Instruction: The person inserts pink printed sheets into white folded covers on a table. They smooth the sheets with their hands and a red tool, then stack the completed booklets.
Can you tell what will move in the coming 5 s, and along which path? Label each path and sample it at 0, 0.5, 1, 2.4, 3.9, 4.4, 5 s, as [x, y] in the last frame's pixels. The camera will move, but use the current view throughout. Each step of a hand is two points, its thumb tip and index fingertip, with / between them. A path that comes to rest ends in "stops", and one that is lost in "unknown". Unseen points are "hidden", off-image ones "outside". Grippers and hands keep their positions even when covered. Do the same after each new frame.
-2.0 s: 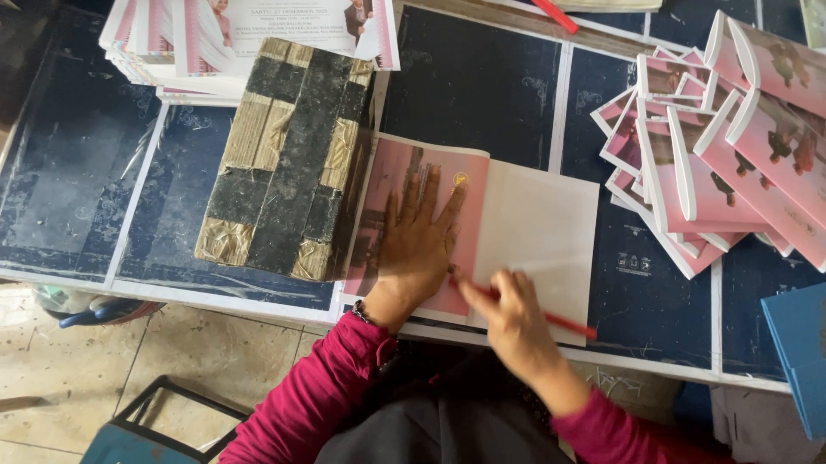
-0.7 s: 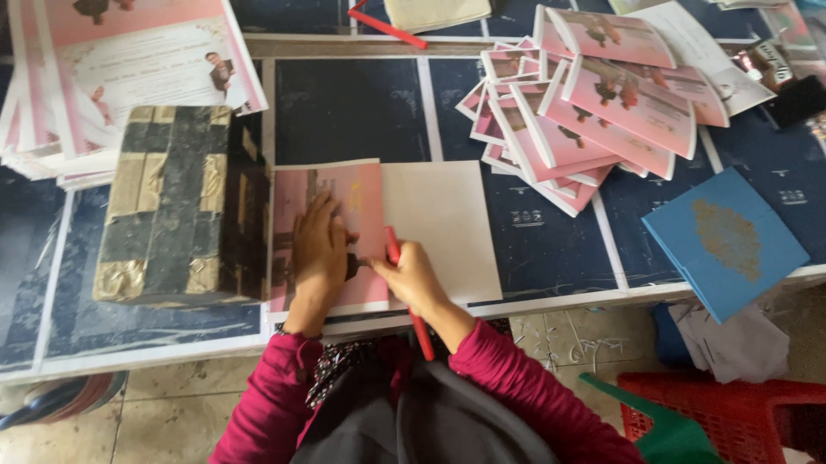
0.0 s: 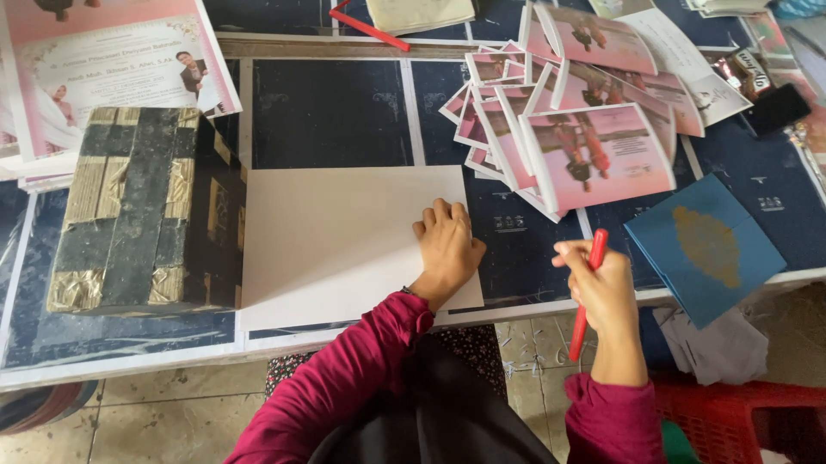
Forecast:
red pen-shaped creasing tool: [587, 295] [551, 288] [374, 263] [404, 197] [574, 279] [550, 290] [555, 270]
pink printed invitation sheet: [359, 245] [345, 245] [285, 236] [270, 233] [559, 175] [559, 175] [565, 225]
pink printed invitation sheet: hidden hidden [359, 233] [359, 233] [359, 233] [327, 242] [305, 233]
left hand: [471, 246]/[464, 228] [460, 233]/[452, 210] [271, 265]/[274, 234] [335, 235]/[325, 195] [477, 246]/[461, 226] [468, 238]/[456, 218] [432, 227]/[442, 208]
right hand: [562, 245]/[554, 251] [519, 243]/[513, 245] [305, 260]/[311, 215] [366, 186]/[339, 182] [549, 228]/[545, 238] [519, 248]/[516, 244] [506, 267]/[573, 237]

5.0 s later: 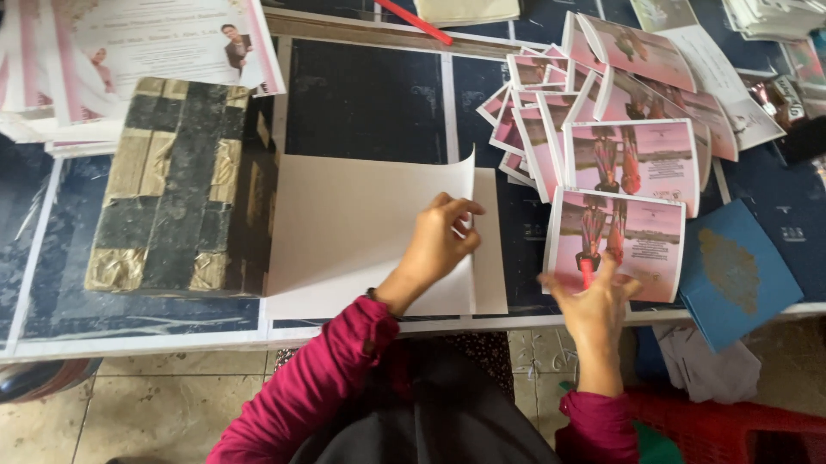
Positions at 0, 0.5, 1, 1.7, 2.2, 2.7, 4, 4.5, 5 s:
red pen-shaped creasing tool: [589, 286] [678, 329] [763, 259] [497, 273] [414, 264] [421, 260] [421, 311] [627, 265] [625, 321]
pink printed invitation sheet: [616, 245] [604, 254] [668, 169] [628, 142] stops
pink printed invitation sheet: [374, 236] [400, 241] [404, 242] [392, 230] [310, 240] [315, 240] [335, 239] [617, 142] [670, 126]
pink printed invitation sheet: hidden hidden hidden [429, 243] [429, 243] [429, 243] [429, 243] [429, 243] [407, 252]
left hand: [472, 233]/[484, 215] [498, 250]/[504, 225] [502, 251]/[502, 227] [372, 231]/[382, 204] [324, 245]/[324, 211] [379, 238]/[365, 196] [352, 226]/[352, 208] [467, 240]/[460, 222] [505, 251]/[491, 225]
right hand: [540, 279]/[608, 254] [646, 281]/[661, 293] [750, 206]/[756, 218] [462, 264]/[463, 243] [339, 261]/[351, 218] [413, 252]/[394, 227] [384, 269]/[393, 263] [624, 210]/[621, 217] [603, 268]/[597, 264]

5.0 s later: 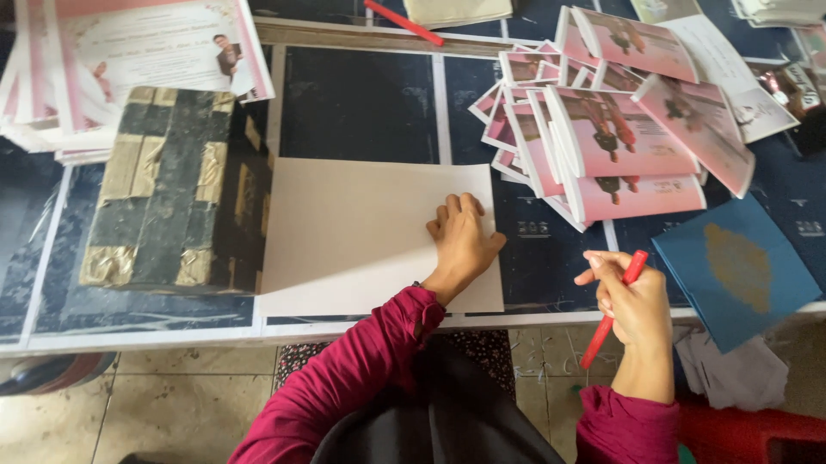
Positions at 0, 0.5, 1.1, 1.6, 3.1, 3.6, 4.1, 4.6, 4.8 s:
red pen-shaped creasing tool: [614, 309] [443, 251] [407, 264] [434, 297] [422, 247] [478, 269] [542, 295] [615, 324] [615, 333]
pink printed invitation sheet: [381, 237] [338, 223] [282, 233] [297, 231] [321, 247] [305, 243] [529, 138] [630, 156] [630, 156]
pink printed invitation sheet: hidden [397, 220] [397, 220] [397, 220] [397, 220] [397, 220] [397, 220] [397, 220] [364, 241]
left hand: [494, 242]/[480, 216] [345, 218]/[360, 193] [344, 213]/[339, 191] [357, 223]/[354, 186] [369, 259]/[341, 192] [335, 226]/[334, 202] [387, 224]/[387, 213] [491, 249]/[482, 233] [492, 246]/[484, 232]
right hand: [591, 257]/[586, 253] [406, 247]/[410, 219] [356, 262]/[346, 213] [407, 290]/[360, 276] [388, 257]/[394, 248] unknown

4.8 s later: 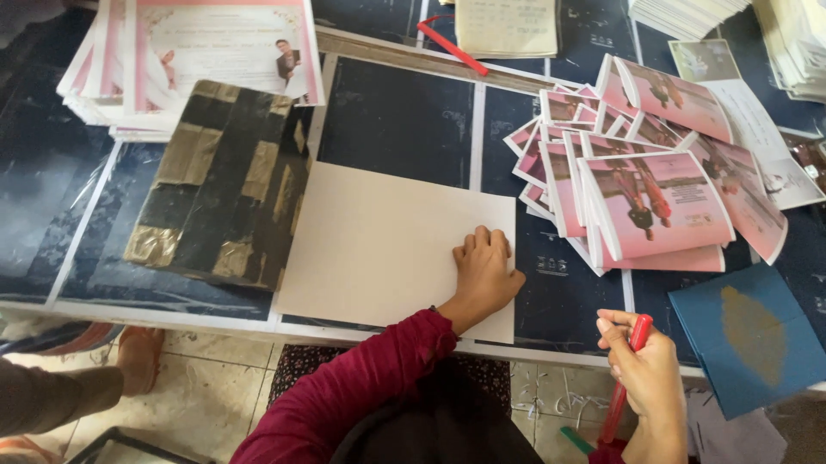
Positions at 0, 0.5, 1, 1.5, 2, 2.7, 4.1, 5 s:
red pen-shaped creasing tool: [626, 378] [543, 327] [415, 283] [419, 284] [434, 258] [455, 214] [637, 358] [427, 282]
pink printed invitation sheet: [400, 251] [389, 255] [292, 237] [310, 238] [322, 240] [339, 240] [639, 208] [639, 208]
pink printed invitation sheet: hidden hidden [424, 253] [424, 253] [424, 253] [424, 253] [424, 253] [346, 234]
left hand: [512, 273]/[506, 258] [444, 254]/[466, 222] [349, 254]/[345, 216] [362, 236]/[370, 206] [389, 247]/[378, 204] [377, 242]/[384, 207] [511, 283]/[511, 263] [330, 242]/[336, 207]
right hand: [603, 320]/[598, 315] [509, 281]/[509, 269] [351, 262]/[370, 222] [363, 262]/[373, 221] [424, 255]/[420, 226] [417, 189]/[402, 185] [625, 296]/[619, 305] [364, 260]/[379, 220]

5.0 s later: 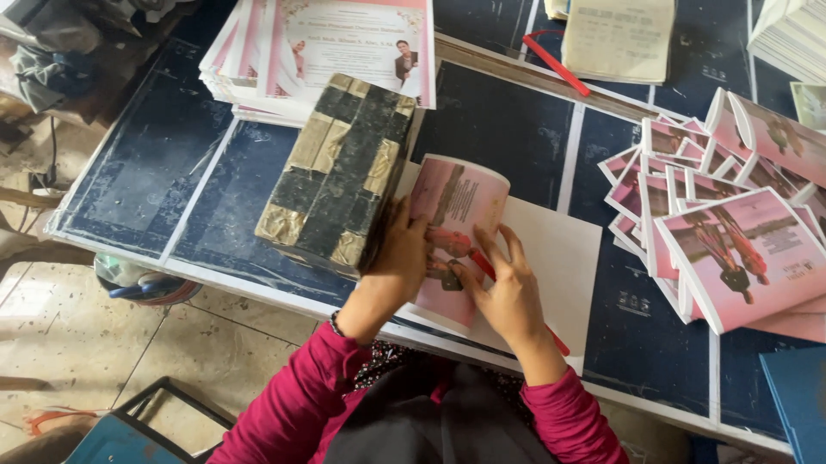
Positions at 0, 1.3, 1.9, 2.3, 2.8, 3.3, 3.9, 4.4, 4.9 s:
red pen-shaped creasing tool: [519, 302] [539, 287] [535, 363] [490, 346] [783, 403] [741, 376] [540, 284] [483, 275] [488, 274]
pink printed invitation sheet: [452, 242] [435, 245] [435, 251] [436, 246] [747, 251] [753, 213] stops
pink printed invitation sheet: [555, 273] [555, 273] [555, 273] [555, 273] [555, 273] [519, 279] [495, 254] [422, 241] [424, 242]
left hand: [419, 244]/[430, 211] [466, 254]/[474, 219] [462, 262]/[469, 222] [456, 245]/[460, 227] [599, 305]/[588, 276] [598, 308]/[596, 281] [466, 245]/[489, 232] [427, 258]/[438, 228] [455, 251]/[449, 212]
right hand: [457, 269]/[477, 231] [493, 263]/[486, 263] [489, 340]/[469, 322] [475, 296]/[480, 293] outside/[798, 350] [749, 338]/[722, 334] [509, 278]/[528, 250] [437, 257]/[456, 227] [461, 266]/[463, 232]

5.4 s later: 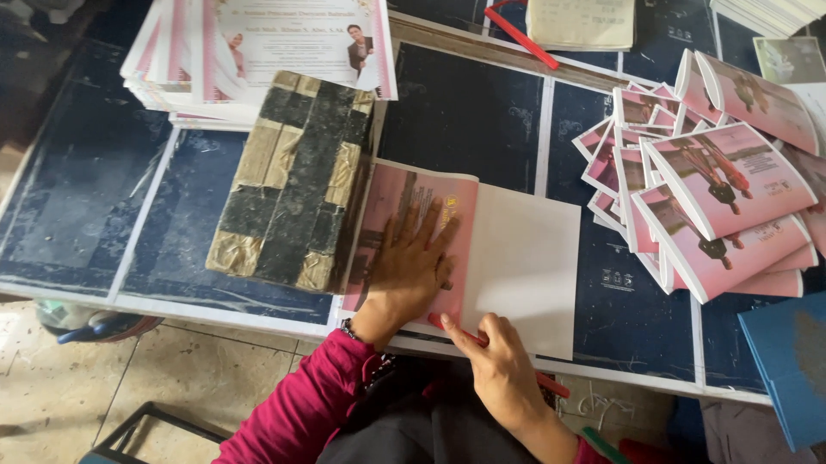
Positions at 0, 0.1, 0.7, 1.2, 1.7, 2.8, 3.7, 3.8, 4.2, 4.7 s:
red pen-shaped creasing tool: [499, 356] [502, 334] [505, 320] [481, 317] [759, 348] [497, 269] [514, 264] [522, 269] [515, 290] [510, 294]
pink printed invitation sheet: [410, 245] [411, 243] [415, 246] [422, 253] [788, 225] [724, 238] stops
pink printed invitation sheet: [523, 268] [523, 268] [523, 268] [523, 268] [523, 268] [444, 254] [405, 255] [405, 254] [409, 250] [413, 249]
left hand: [452, 256]/[457, 214] [446, 250]/[453, 211] [446, 261]/[443, 216] [439, 247]/[441, 221] [560, 292]/[559, 264] [402, 252]/[409, 226] [462, 260]/[449, 209] [462, 260]/[454, 210] [444, 247]/[453, 209] [439, 252]/[445, 208]
right hand: [487, 335]/[449, 310] [490, 319]/[453, 298] [481, 303]/[458, 293] [454, 286]/[460, 287] [733, 297]/[723, 307] [458, 263]/[477, 223] [500, 262]/[496, 226] [513, 277]/[505, 240] [484, 278]/[456, 266] [481, 273]/[461, 263]

